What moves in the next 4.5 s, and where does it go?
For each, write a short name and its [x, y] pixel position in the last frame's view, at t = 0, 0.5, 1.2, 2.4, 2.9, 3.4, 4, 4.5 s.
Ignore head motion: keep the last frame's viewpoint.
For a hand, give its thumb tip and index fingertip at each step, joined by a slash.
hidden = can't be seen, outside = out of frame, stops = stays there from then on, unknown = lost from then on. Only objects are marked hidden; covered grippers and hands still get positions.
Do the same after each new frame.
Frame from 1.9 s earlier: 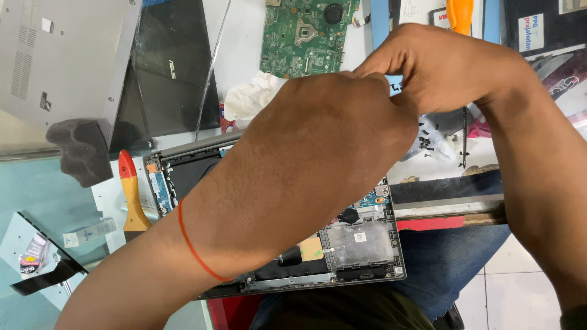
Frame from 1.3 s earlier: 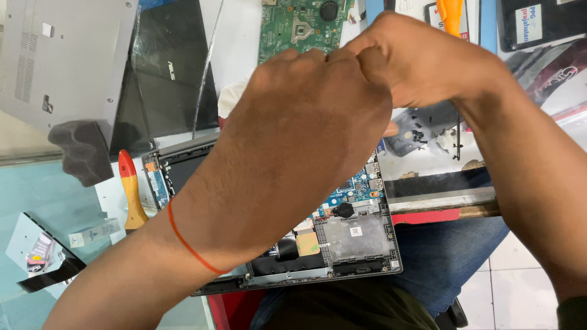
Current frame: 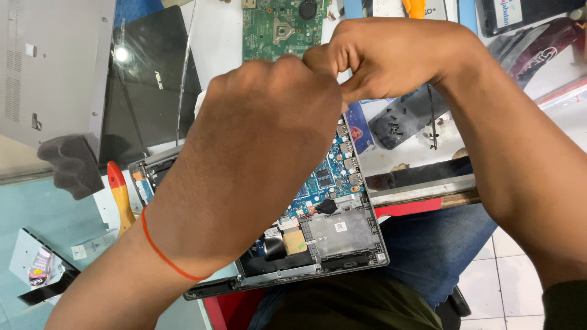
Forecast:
neon yellow-green screwdriver: hidden hidden hidden hidden [221, 90] [236, 95] hidden hidden
tiny black screw: hidden hidden hidden hidden [341, 42] [332, 60] hidden hidden
left hand: [265, 99]/[297, 113] [299, 93]/[309, 99] [288, 147]/[313, 146] [307, 102]/[285, 119] [243, 73]/[228, 107] [260, 81]/[233, 117] [307, 84]/[287, 104] [297, 94]/[326, 105]
right hand: [319, 111]/[333, 114] [358, 43]/[347, 34] outside [352, 62]/[349, 64] [340, 37]/[343, 62] [339, 62]/[335, 73] [341, 97]/[321, 91] [351, 99]/[345, 94]

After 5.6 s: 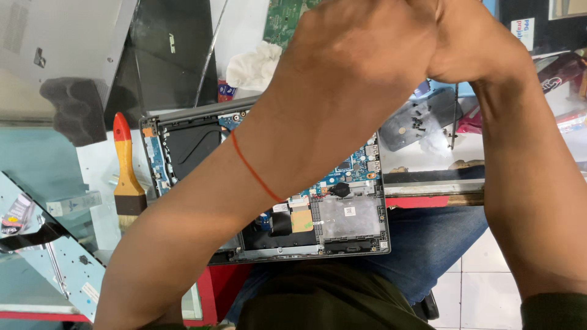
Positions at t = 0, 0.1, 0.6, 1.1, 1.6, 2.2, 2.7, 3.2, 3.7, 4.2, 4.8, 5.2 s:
neon yellow-green screwdriver: hidden hidden hidden hidden [71, 138] outside outside [26, 139] hidden hidden hidden [98, 132]
left hand: [367, 36]/[403, 30] [362, 39]/[397, 33] [352, 60]/[387, 51] [347, 71]/[390, 56] [93, 132]/[89, 136] outside [2, 144]/outside [42, 131]/[18, 140] [74, 133]/[52, 139] [91, 144]/[82, 127] [160, 154]/[160, 121] [107, 138]/[77, 102]
right hand: [399, 58]/[406, 58] [408, 64]/[414, 63] [507, 54]/[505, 59] [507, 25]/[495, 39] [263, 91]/[266, 78] [155, 119]/[154, 98] [165, 105]/[158, 88] [163, 135]/[158, 116] [144, 94]/[149, 103] [140, 88]/[148, 107] [192, 111]/[209, 119] [148, 140]/[145, 121]

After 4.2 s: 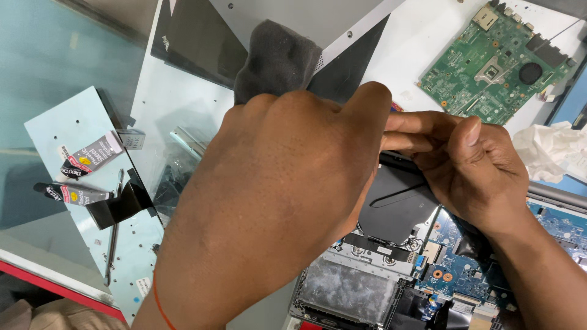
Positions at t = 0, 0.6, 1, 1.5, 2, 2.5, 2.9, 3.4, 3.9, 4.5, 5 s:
neon yellow-green screwdriver: hidden hidden [404, 167] [407, 166] [411, 164] [387, 154] [372, 148] [356, 142] [334, 150] [331, 136] [358, 162]
left hand: [341, 159]/[353, 135] [395, 199]/[407, 155] [390, 172]/[448, 131] [427, 164]/[470, 137] [410, 171]/[440, 159] [426, 170]/[443, 154] [437, 173]/[461, 156] [384, 135]/[361, 89] [342, 121]/[340, 138] [355, 122]/[331, 93] [396, 149]/[379, 115]
right hand: [465, 124]/[384, 122] [419, 148]/[459, 178] [371, 167]/[380, 142] [376, 157]/[383, 150] [372, 172]/[348, 162] [383, 151]/[387, 162] [381, 158]/[370, 167] [494, 230]/[480, 201] outside outside outside

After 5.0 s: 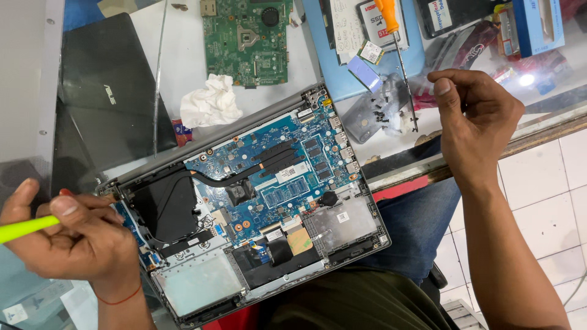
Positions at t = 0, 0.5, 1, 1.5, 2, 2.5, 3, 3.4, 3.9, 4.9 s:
neon yellow-green screwdriver: [31, 226] [39, 213] [37, 211] [35, 209] [19, 223] outside outside outside outside outside
tiny black screw: hidden hidden hidden [409, 83] [305, 121] [192, 163] [71, 207] [80, 189] hidden hidden
left hand: [56, 197]/[37, 183] [66, 187]/[52, 174] [68, 186]/[50, 172] [67, 185]/[50, 171] [53, 199]/[35, 182] outside outside outside outside [9, 208]/outside
right hand: [441, 77]/[434, 78] [419, 98]/[418, 95] [383, 131]/[378, 118] [409, 85]/[419, 83] [384, 15]/[375, 12] [350, 26]/[359, 30] [76, 208]/[80, 201] [74, 192]/[92, 189] [76, 209]/[76, 196] [80, 201]/[75, 196]

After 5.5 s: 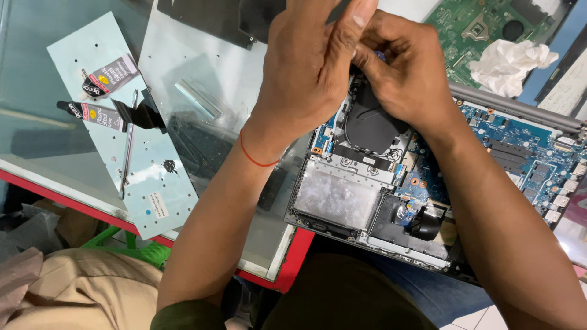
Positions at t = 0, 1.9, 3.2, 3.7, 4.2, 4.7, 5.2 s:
neon yellow-green screwdriver: hidden hidden [392, 19] [339, 14] [337, 2] [338, 2] [348, 17]
right hand: [342, 42]/[336, 36] [330, 33]/[338, 44] [326, 41]/[315, 27] [393, 77]/[392, 52] outside outside outside

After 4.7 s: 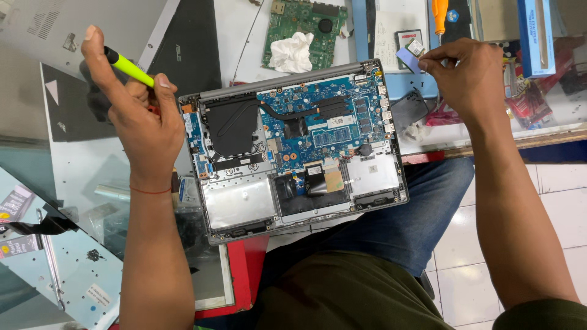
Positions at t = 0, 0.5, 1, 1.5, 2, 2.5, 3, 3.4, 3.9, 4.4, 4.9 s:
neon yellow-green screwdriver: [135, 72] [127, 78] [246, 44] [258, 40] [255, 44] [293, 61] [306, 47] [307, 33] [309, 13] [290, 30] [297, 59]
tiny black screw: hidden hidden [301, 75] [302, 70] [302, 61] hidden hidden hidden hidden hidden hidden
left hand: [156, 73]/[93, 41] [153, 76]/[81, 54] [277, 50]/[226, 15] [288, 46]/[243, 13] [285, 53]/[241, 15] [309, 78]/[293, 36] [309, 55]/[316, 26] [319, 40]/[336, 9] [316, 23]/outside [307, 21]/[313, 15] [324, 42]/[342, 31]
right hand: [422, 61]/[423, 57] [377, 65]/[375, 67] [304, 71]/[307, 87] [310, 67]/[312, 85] [317, 58]/[298, 80] [350, 33]/[302, 53] [300, 84]/[294, 79] [302, 77]/[301, 69] [311, 74]/[314, 78] [312, 71]/[306, 68] [322, 69]/[319, 67]

